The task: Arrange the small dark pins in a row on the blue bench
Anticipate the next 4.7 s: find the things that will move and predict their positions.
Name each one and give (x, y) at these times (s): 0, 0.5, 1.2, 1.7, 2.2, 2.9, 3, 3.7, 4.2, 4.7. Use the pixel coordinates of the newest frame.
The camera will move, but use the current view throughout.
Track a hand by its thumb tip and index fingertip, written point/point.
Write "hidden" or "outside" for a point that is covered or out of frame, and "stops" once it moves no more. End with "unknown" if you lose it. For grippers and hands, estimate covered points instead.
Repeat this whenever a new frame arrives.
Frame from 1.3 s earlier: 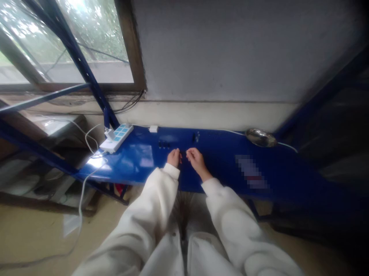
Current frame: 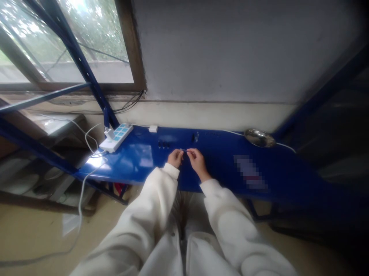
small dark pin: (184, 150) (183, 156) (186, 148) (193, 141) stops
left hand: (183, 151)/(182, 155) (183, 151)/(183, 154) (177, 152)/(178, 153) (178, 152)/(180, 153) (179, 152)/(180, 154) (179, 152)/(181, 154) (179, 152)/(181, 154) (179, 153)/(181, 154) (179, 152)/(180, 154) (174, 152)/(172, 147)
right hand: (189, 152)/(187, 151) (183, 157)/(182, 157) (186, 149)/(188, 150) (193, 144)/(194, 145) (193, 143)/(194, 144) (196, 145)/(196, 145) (196, 145)/(197, 145) (196, 144)/(197, 144) (196, 144)/(197, 143) (198, 149)/(199, 146)

